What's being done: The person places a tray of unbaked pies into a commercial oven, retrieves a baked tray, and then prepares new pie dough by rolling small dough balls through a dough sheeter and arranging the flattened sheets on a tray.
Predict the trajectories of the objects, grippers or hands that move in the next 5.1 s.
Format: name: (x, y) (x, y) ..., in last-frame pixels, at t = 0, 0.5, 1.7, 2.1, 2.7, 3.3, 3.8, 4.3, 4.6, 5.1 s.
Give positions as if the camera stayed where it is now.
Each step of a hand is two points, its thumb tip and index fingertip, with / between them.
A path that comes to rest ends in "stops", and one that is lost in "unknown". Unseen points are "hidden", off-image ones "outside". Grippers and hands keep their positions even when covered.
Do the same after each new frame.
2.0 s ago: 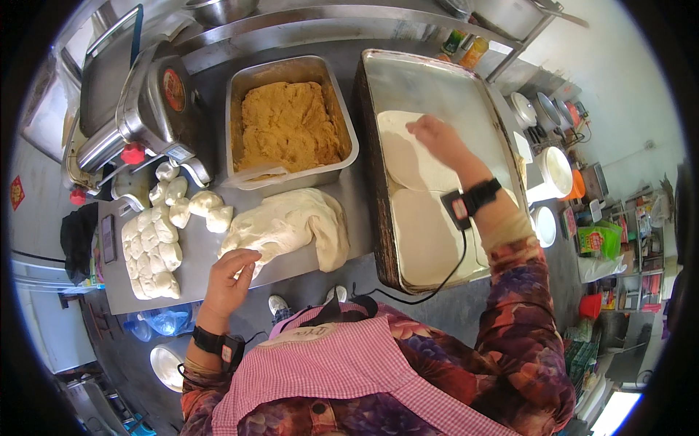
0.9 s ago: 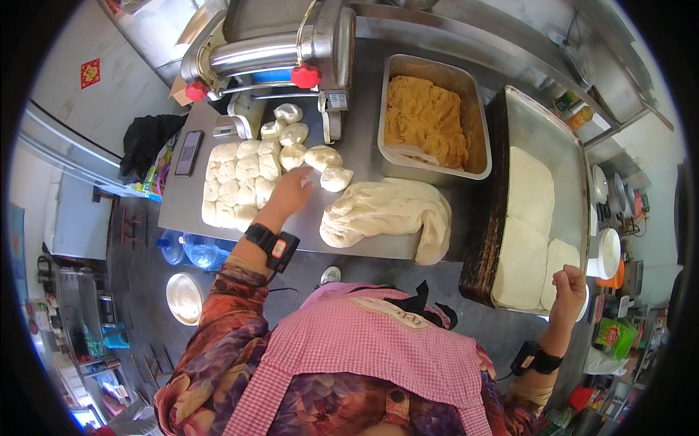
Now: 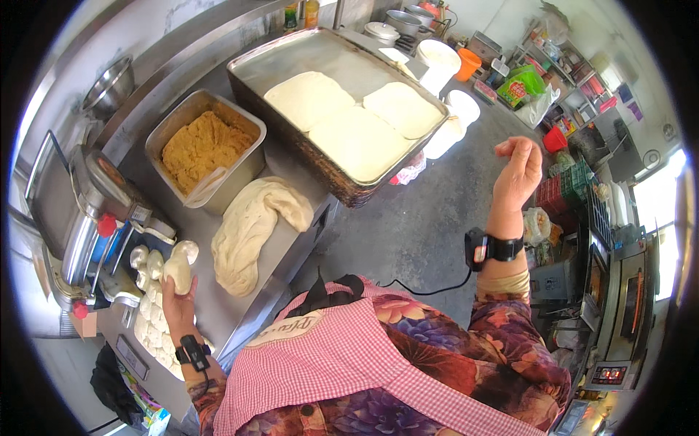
small white dough piece: (178, 272) (276, 258) (159, 315) (119, 311) (74, 242) (77, 230) (72, 248) (110, 289) (112, 307) (119, 328)
left hand: (168, 279)/(168, 266) (283, 271)/(253, 231) (145, 333)/(141, 306) (108, 336)/(100, 320) (67, 282)/(62, 262) (76, 271)/(70, 249) (105, 280)/(107, 268) (118, 296)/(115, 284) (127, 326)/(126, 309) (147, 351)/(151, 333)
right hand: (518, 142)/(510, 142) (430, 135)/(423, 112) (140, 325)/(134, 312) (111, 319)/(105, 304) (79, 224)/(79, 221) (92, 258)/(79, 266) (134, 286)/(124, 288) (121, 265)/(120, 259) (130, 288)/(119, 274) (151, 310)/(139, 295)

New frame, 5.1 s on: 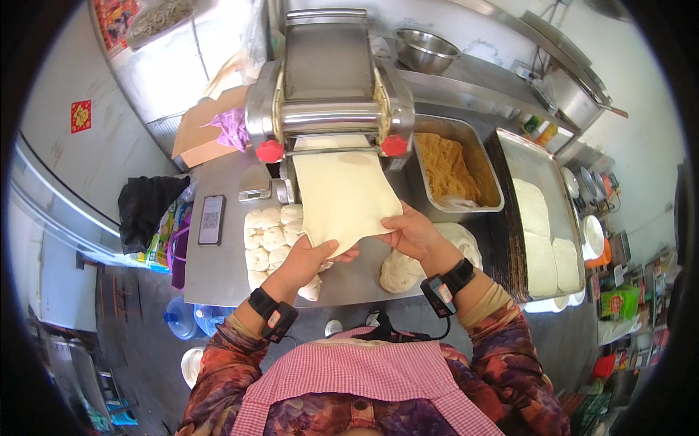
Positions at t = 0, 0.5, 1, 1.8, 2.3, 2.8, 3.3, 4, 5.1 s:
small white dough piece: (344, 198) (502, 248) (581, 196) (568, 208) (554, 205) (556, 205) (563, 207) (560, 213) (560, 213)
left hand: (337, 240)/(349, 232) (452, 272)/(449, 249) (573, 188)/(572, 186) (558, 193)/(553, 193) (546, 183)/(544, 182) (564, 221)/(564, 221) (561, 227)/(560, 225) (561, 236)/(567, 227) (505, 275)/(506, 266)
right hand: (381, 221)/(370, 198) (535, 241)/(503, 230) (598, 207)/(594, 200) (561, 235)/(559, 220) (569, 214)/(566, 203) (563, 196)/(564, 193) (568, 234)/(568, 219) (565, 248)/(564, 230) (555, 240)/(558, 221)

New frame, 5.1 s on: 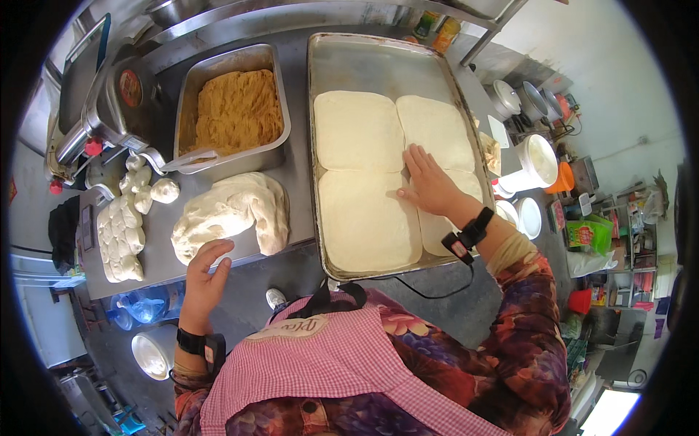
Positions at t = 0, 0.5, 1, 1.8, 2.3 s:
left hand: (228, 262)/(230, 248) (234, 263)/(238, 251) (205, 277)/(207, 266) (154, 270)/(150, 255) (137, 213)/(135, 202)
right hand: (401, 181)/(408, 148) (396, 164)/(412, 136) (409, 188)/(418, 164) (375, 237)/(378, 206) (275, 326)/(268, 303)

